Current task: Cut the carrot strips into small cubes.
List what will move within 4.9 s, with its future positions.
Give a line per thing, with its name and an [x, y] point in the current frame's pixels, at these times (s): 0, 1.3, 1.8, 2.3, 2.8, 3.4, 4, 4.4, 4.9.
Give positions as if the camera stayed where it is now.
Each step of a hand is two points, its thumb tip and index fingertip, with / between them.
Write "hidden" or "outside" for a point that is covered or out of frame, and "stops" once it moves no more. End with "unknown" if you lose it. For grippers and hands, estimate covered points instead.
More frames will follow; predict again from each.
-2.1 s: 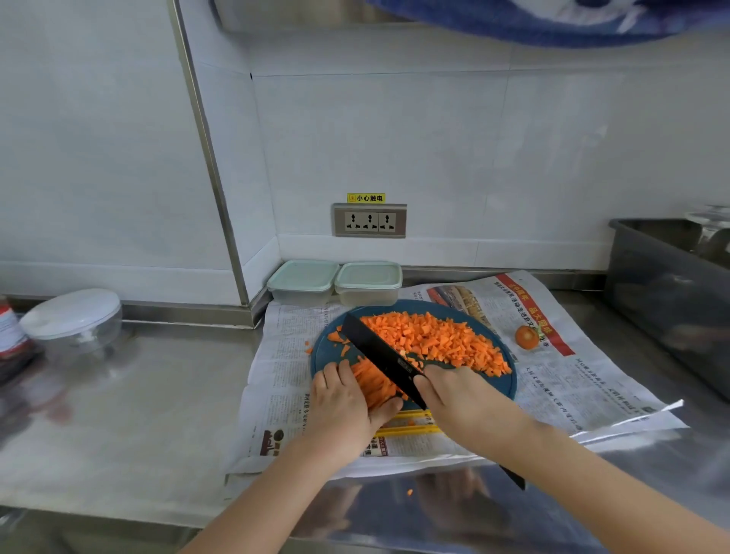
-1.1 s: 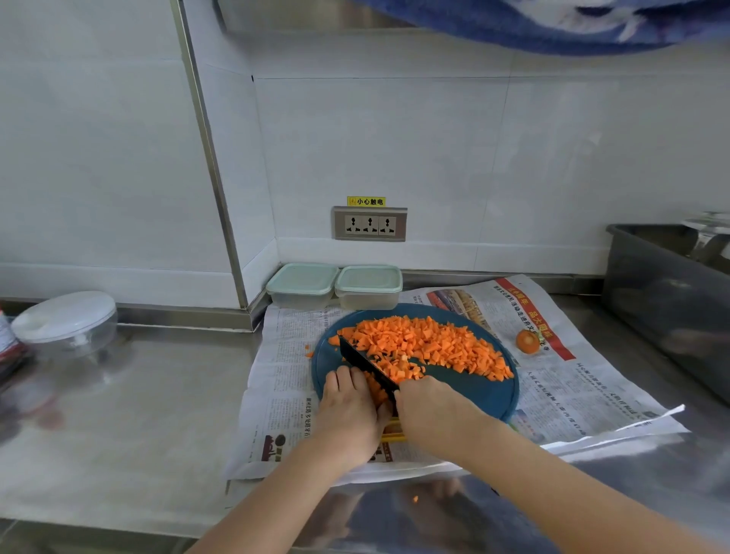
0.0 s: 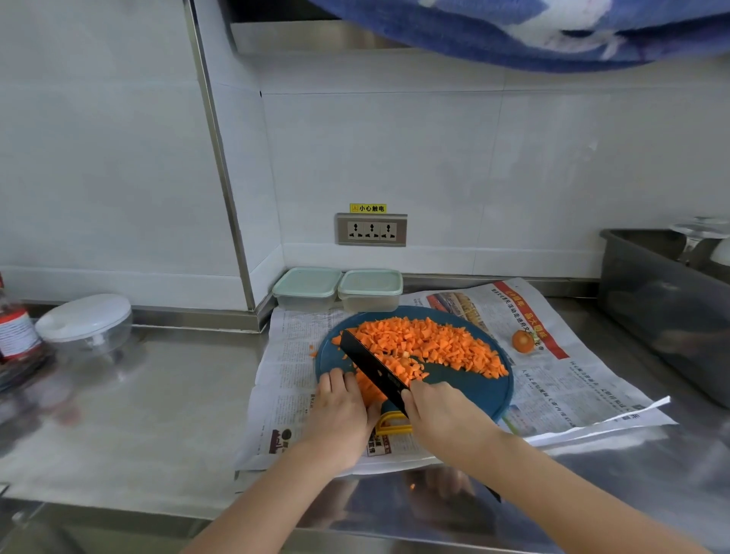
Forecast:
black kitchen knife: [395, 391] [388, 369] [376, 384] [361, 370] [379, 382] [383, 389] [381, 386] [370, 382] [357, 370]
left hand: [381, 387]/[358, 376] [374, 390]/[344, 362] [362, 389]/[349, 380] [361, 390]/[353, 375] [366, 392]/[353, 378] [363, 389]/[358, 384] [359, 389]/[360, 386] [349, 402]/[355, 387] [361, 403]/[363, 397]
right hand: [400, 387]/[418, 413] [393, 359]/[402, 384] [387, 385]/[396, 406] [371, 374]/[372, 383] [386, 369]/[399, 396] [387, 382]/[403, 408] [393, 378]/[398, 401] [381, 384]/[383, 402] [369, 378]/[367, 381]

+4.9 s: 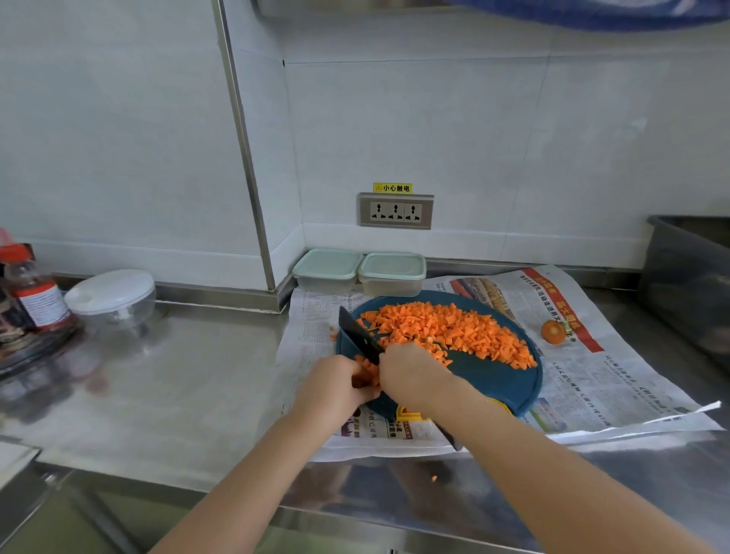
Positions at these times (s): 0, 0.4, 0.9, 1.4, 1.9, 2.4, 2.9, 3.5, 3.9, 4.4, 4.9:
black kitchen knife: [376, 355] [404, 355] [400, 385] [395, 374] [394, 384] [404, 368] [478, 330] [503, 345] [525, 358] [556, 346] [547, 351]
chopped carrot pieces: [440, 334] [436, 329] [436, 333] [437, 333] [438, 335] [444, 331] [418, 339] [422, 332] [431, 332] [442, 330] [436, 329]
left hand: [380, 389]/[382, 383] [378, 380]/[367, 379] [373, 386]/[374, 383] [362, 393]/[364, 386] [375, 387]/[375, 389] [376, 388]/[371, 381] [395, 339]/[389, 318] [436, 364]/[432, 338] [443, 338]/[421, 314] [489, 363]/[454, 305] [461, 403]/[479, 387]
right hand: [389, 363]/[386, 367] [403, 340]/[417, 367] [402, 371]/[423, 402] [399, 363]/[413, 394] [396, 372]/[412, 401] [410, 356]/[415, 380] [485, 320]/[493, 346] [511, 340]/[522, 367] [533, 351]/[541, 380] [564, 335]/[575, 371] [558, 347]/[562, 376]

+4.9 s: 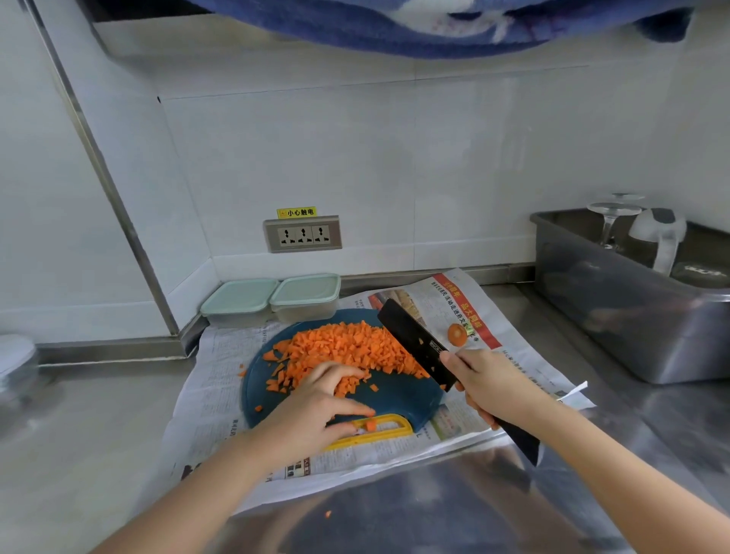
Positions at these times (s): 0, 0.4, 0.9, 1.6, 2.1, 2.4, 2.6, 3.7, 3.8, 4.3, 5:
black kitchen knife: [436, 360] [427, 357] [416, 347] [434, 338] [422, 363] [427, 360] [428, 363] [422, 359] [425, 358] [419, 364] [465, 331]
chopped carrot pieces: [340, 352] [340, 352] [340, 352] [351, 351] [332, 353] [337, 353] [344, 357] [330, 355] [339, 353] [326, 356] [362, 358]
left hand: [363, 426]/[380, 406] [376, 426]/[375, 418] [376, 435]/[381, 427] [327, 379]/[338, 355] [345, 438]/[355, 436] [341, 423]/[342, 424] [321, 367]/[328, 343] [350, 341]/[344, 308] [338, 328]/[325, 288] [412, 395]/[439, 324] [352, 340]/[336, 311]
right hand: [443, 355]/[452, 382] [433, 350]/[446, 380] [420, 340]/[429, 366] [435, 331]/[446, 358] [426, 358]/[435, 388] [431, 355]/[444, 385] [431, 344]/[439, 392] [426, 341]/[432, 386] [433, 351]/[439, 385] [429, 363]/[437, 344] [476, 358]/[490, 343]

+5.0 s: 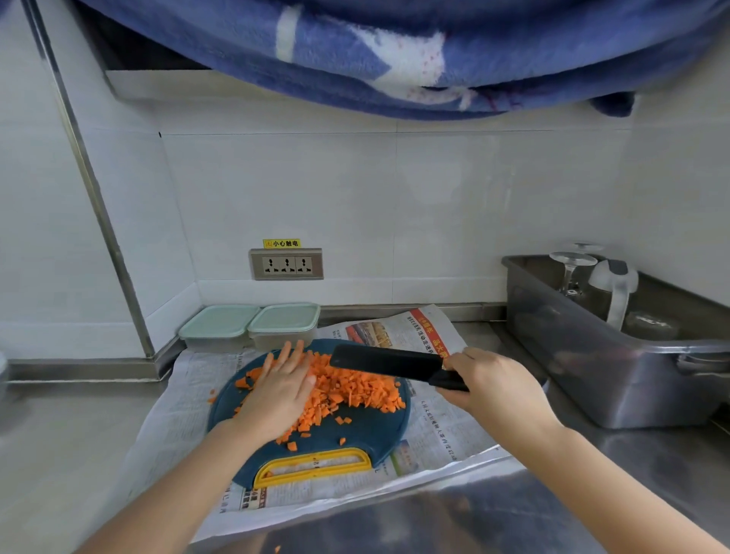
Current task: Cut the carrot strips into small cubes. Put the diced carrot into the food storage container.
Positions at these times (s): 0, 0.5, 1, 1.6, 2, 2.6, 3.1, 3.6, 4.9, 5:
black kitchen knife: [428, 368] [395, 379] [441, 356] [459, 376] [425, 345] hidden hidden [440, 426] stops
chopped carrot pieces: [327, 390] [299, 377] [314, 383] [310, 398] stops
clear plastic food container: [285, 336] [285, 336] [285, 336] [288, 332] [291, 331] [354, 323] [335, 355] [373, 343] [351, 328] [331, 335]
pale green container lid: [284, 318] [284, 318] [284, 318] [286, 317] [290, 315] [336, 312] [311, 351] [297, 325] [118, 373] [97, 395]
left hand: [321, 371]/[310, 342] [389, 377]/[397, 346] [347, 410]/[342, 350] [277, 335]/[286, 317] [287, 338]/[290, 323] [343, 320]/[337, 308] [326, 326]/[354, 283] [272, 273]/[329, 284] [73, 406]/[73, 376] [61, 431]/[56, 396]
right hand: [435, 395]/[448, 381] [405, 403]/[419, 389] [444, 371]/[462, 380] [464, 392]/[471, 388] [406, 350]/[413, 354] [347, 310]/[398, 276] [320, 345]/[331, 286] [373, 332]/[370, 281] [353, 341]/[386, 298] [325, 356]/[371, 312]

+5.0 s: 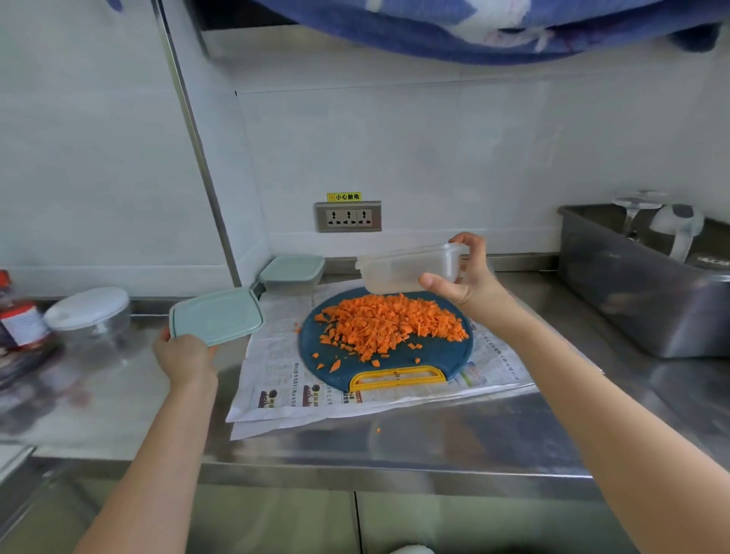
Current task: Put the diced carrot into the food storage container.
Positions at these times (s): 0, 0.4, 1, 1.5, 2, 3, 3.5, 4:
clear plastic food container: [411, 268] [387, 293] [369, 291] [328, 335] [311, 335] [307, 332] [299, 325] [303, 311]
pale green container lid: [217, 318] [225, 354] stops
newspaper sheets: [399, 346] [399, 346] [405, 347] [413, 357] [410, 359] [418, 366] stops
left hand: [196, 343]/[189, 316] [264, 307]/[258, 298] [335, 293]/[348, 298] [296, 336]/[307, 339] [277, 343]/[291, 341] [273, 341]/[290, 339] [267, 331]/[279, 328] [265, 317]/[278, 316]
right hand: [418, 278]/[450, 245] [396, 325]/[424, 278] [483, 349]/[496, 325] [487, 382]/[507, 354] [404, 444]/[404, 446] [488, 360]/[495, 377] [443, 409]/[433, 413] [521, 358]/[531, 344]

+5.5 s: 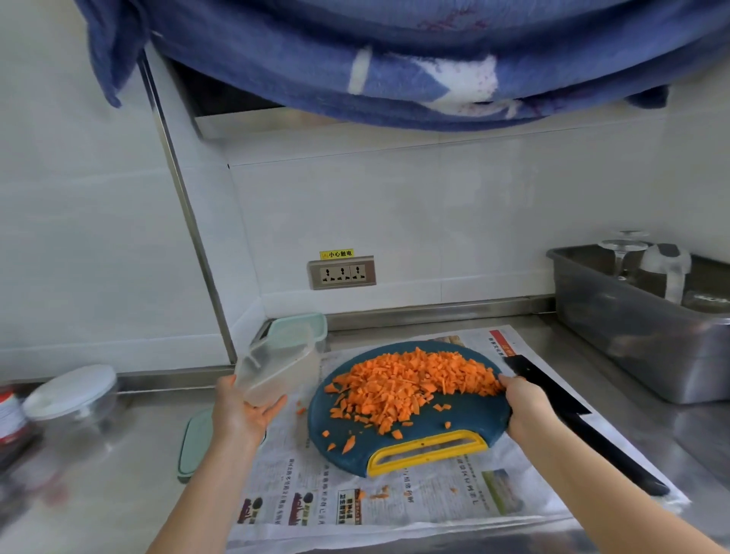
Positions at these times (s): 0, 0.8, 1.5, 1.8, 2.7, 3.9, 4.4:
black kitchen knife: [569, 414] [569, 414] [565, 408] [567, 406] [420, 414] [363, 425] [379, 422]
chopped carrot pieces: [406, 383] [444, 328] [359, 346] [352, 353] [334, 358] [264, 392] [252, 405]
round blue cutting board with yellow handle: [411, 406] [447, 350] [363, 368] [355, 376] [337, 378] [270, 419] hidden
clear plastic food container: [278, 369] [371, 413] [372, 435] [372, 435] [372, 435] hidden hidden
left hand: [239, 376]/[256, 368] [332, 393]/[336, 398] [278, 357]/[311, 354] [268, 370]/[301, 364] [248, 373]/[280, 360] [158, 416]/[197, 405] unknown
right hand: [490, 376]/[490, 384] [535, 331]/[537, 341] [546, 388]/[561, 376] [583, 422]/[583, 403] [431, 426]/[363, 390] [447, 487]/[364, 403] [485, 483]/[396, 410]

